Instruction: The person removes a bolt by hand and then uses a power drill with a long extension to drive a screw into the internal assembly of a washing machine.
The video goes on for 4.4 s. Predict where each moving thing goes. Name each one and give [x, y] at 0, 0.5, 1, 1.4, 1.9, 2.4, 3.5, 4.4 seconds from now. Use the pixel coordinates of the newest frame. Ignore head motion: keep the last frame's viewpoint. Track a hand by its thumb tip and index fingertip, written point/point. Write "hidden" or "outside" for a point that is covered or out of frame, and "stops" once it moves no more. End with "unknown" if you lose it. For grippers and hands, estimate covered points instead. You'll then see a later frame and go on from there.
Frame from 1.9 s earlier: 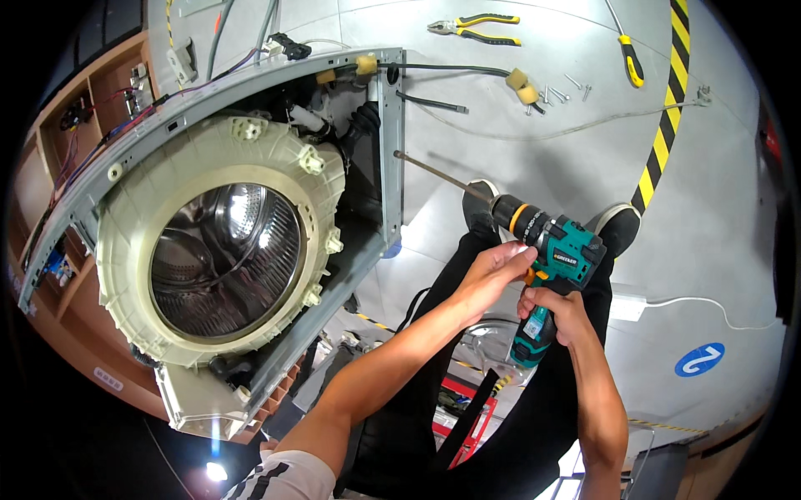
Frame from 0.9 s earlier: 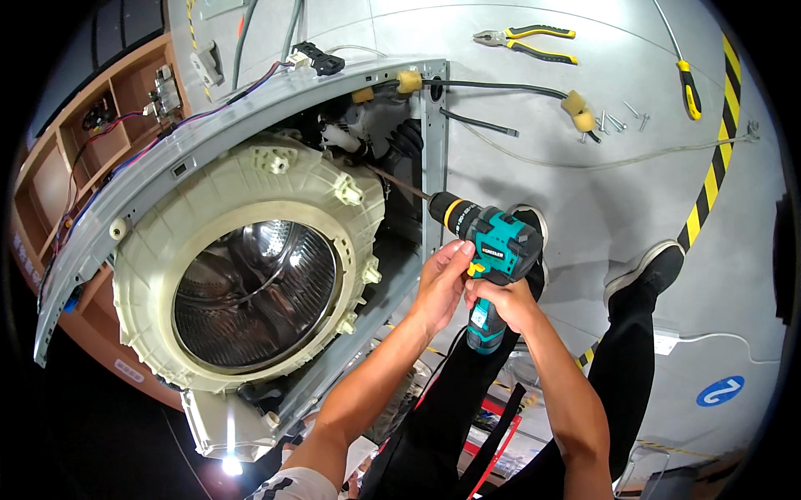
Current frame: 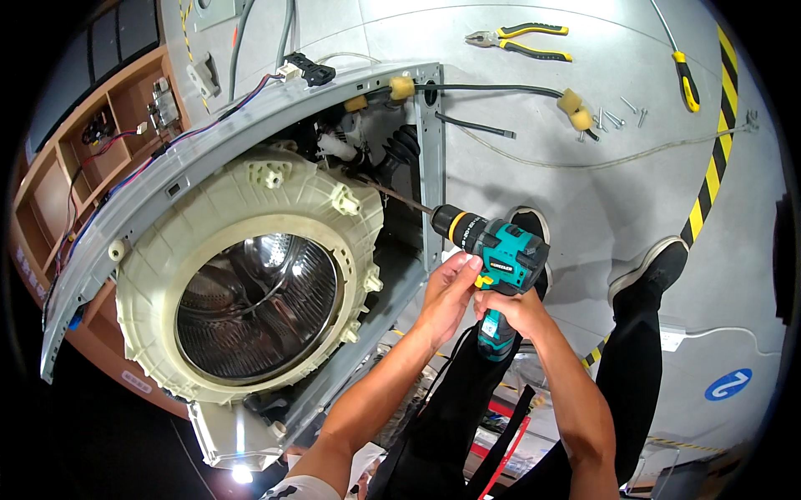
left hand: [471, 259]/[486, 269] [470, 254]/[486, 260] [462, 248]/[480, 256] [460, 259]/[479, 255] [460, 257]/[477, 250] [459, 257]/[478, 249] [460, 256]/[478, 250] [457, 258]/[465, 262]
right hand: [480, 297]/[480, 291] [481, 291]/[480, 280] [478, 293]/[474, 278] stops

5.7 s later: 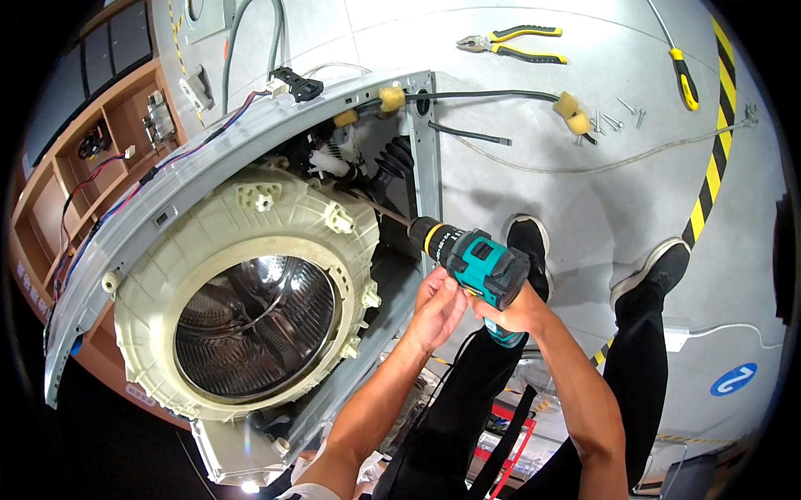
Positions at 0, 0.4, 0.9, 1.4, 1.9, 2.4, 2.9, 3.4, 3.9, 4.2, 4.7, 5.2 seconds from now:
teal cordless drill with long extension bit: [481, 265] [484, 264] [486, 263] [488, 262] [571, 302] [557, 419] [575, 417] [562, 353] [538, 319] [500, 301] [487, 294] [480, 294]
left hand: [447, 280]/[470, 255] [450, 278]/[472, 255] [450, 277]/[473, 253] [450, 275]/[475, 252] [537, 312]/[551, 290] [518, 423]/[536, 411] [473, 387]/[478, 378] [494, 344]/[502, 334] [474, 315]/[501, 297] [436, 290]/[463, 281] [429, 292]/[454, 272] [423, 295]/[451, 276]
right hand: [474, 307]/[465, 282] [478, 307]/[465, 276] [474, 305]/[463, 277] [483, 305]/[465, 275] [542, 346]/[543, 329] [522, 439]/[523, 424] [543, 438]/[544, 419] [537, 379]/[534, 366] [521, 348]/[516, 335] [494, 337]/[492, 337] [485, 330]/[481, 325] [482, 329]/[478, 323]

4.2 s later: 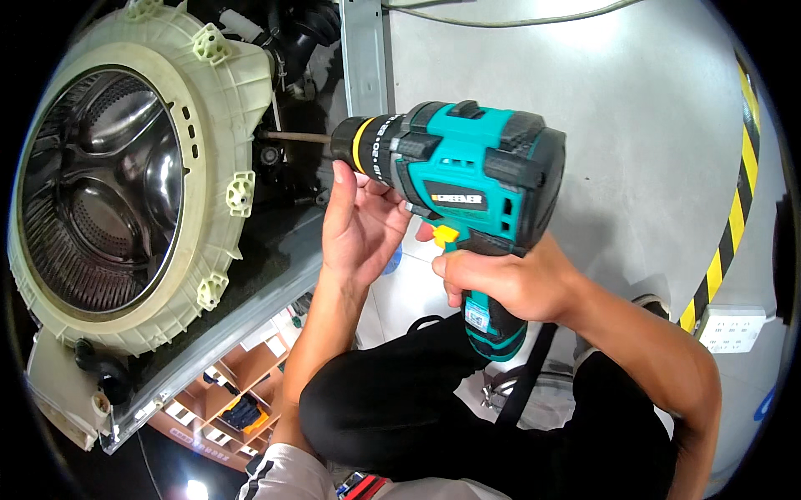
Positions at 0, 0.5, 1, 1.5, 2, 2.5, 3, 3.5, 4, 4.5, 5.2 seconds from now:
teal cordless drill with long extension bit: [466, 177] [436, 165] [420, 163] [417, 151] [414, 153] [406, 158] [402, 155] [399, 150] [395, 148] [386, 150] [386, 144]
left hand: [331, 158]/[388, 147] [316, 159]/[373, 131] [301, 159]/[361, 126] [297, 154]/[362, 128] [390, 268]/[414, 210] [411, 270]/[411, 204] [398, 267]/[411, 195] [392, 261]/[409, 208] [387, 261]/[410, 205] [387, 260]/[409, 184] [383, 254]/[414, 189]
right hand: [452, 265]/[447, 266] [430, 250]/[422, 240] [423, 246]/[415, 237] [419, 241]/[412, 234] [420, 241]/[408, 257] [410, 244]/[400, 247] [406, 247]/[397, 254] [404, 240]/[394, 249] [401, 237]/[393, 249] [396, 231]/[389, 239] [393, 228]/[386, 236]

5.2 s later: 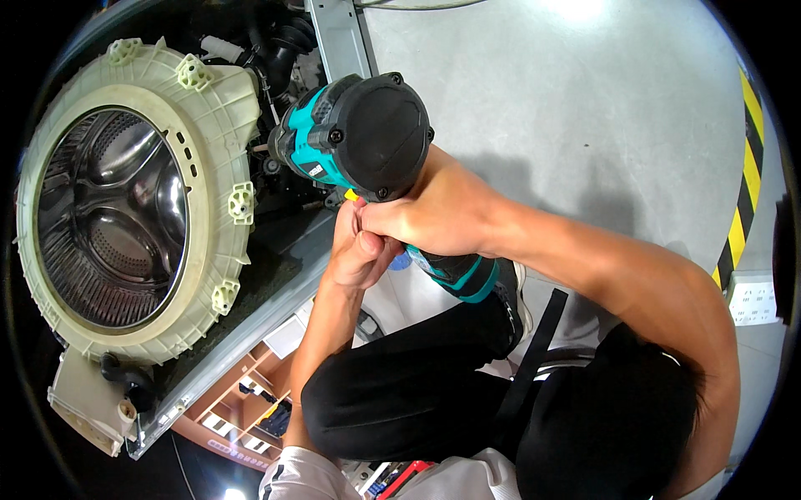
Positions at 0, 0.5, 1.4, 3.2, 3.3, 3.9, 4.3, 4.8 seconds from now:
teal cordless drill with long extension bit: [355, 139] [348, 162] [350, 143] [348, 151] [348, 152] [346, 167] [330, 203] [401, 204]
left hand: [361, 244]/[398, 179] [373, 253]/[388, 163] [352, 244]/[393, 178] [361, 247]/[392, 163] [361, 246]/[391, 163] [365, 252]/[390, 172] [378, 262]/[379, 190] [440, 307]/[427, 190]
right hand: [369, 218]/[366, 227] [373, 223]/[374, 221] [364, 221]/[367, 220] [368, 222]/[366, 221] [368, 222]/[366, 221] [370, 232]/[378, 217] [387, 238]/[386, 216] [447, 249]/[441, 238]

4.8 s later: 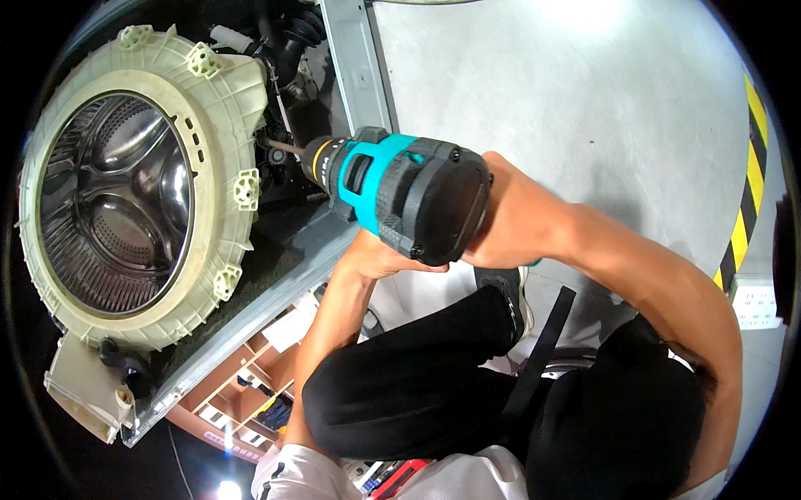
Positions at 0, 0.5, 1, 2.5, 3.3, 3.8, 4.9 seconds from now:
teal cordless drill with long extension bit: [403, 192] [390, 209] [397, 212] [387, 205] [381, 215] [379, 222] [376, 227]
left hand: [440, 293]/[429, 179] [424, 289]/[415, 207] [425, 291]/[423, 219] [406, 291]/[407, 221] [402, 296]/[398, 220] [405, 298]/[400, 218] [397, 298]/[402, 231]
right hand: [447, 236]/[442, 225] [413, 268]/[405, 249] [414, 273]/[400, 250] [403, 275]/[395, 251] [401, 282]/[393, 259] [398, 287]/[391, 257] [396, 286]/[389, 262]

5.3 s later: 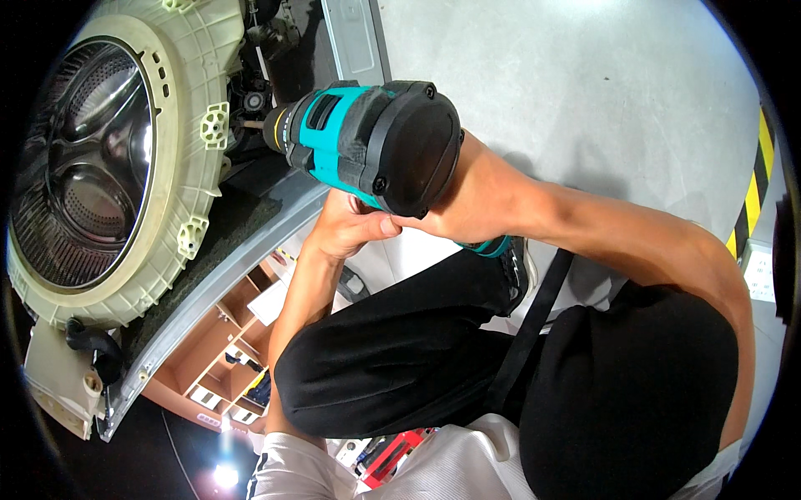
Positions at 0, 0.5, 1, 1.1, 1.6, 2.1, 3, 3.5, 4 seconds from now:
teal cordless drill with long extension bit: [370, 144] [374, 145] [358, 177] [355, 191] [373, 147] [361, 147] [378, 218] [479, 103] [586, 121]
left hand: [396, 228]/[398, 154] [397, 228]/[401, 153] [381, 231]/[358, 151] [357, 219]/[342, 154] [407, 225]/[397, 141] [400, 228]/[392, 142] [403, 209]/[400, 163] [452, 259]/[468, 246] [444, 223]/[449, 220]
right hand: [393, 218]/[384, 184] [394, 217]/[381, 176] [407, 214]/[394, 188] [405, 217]/[393, 189] [394, 198]/[394, 178] [401, 203]/[394, 182] [428, 170]/[398, 149] [519, 159]/[507, 129] [595, 187]/[596, 170]

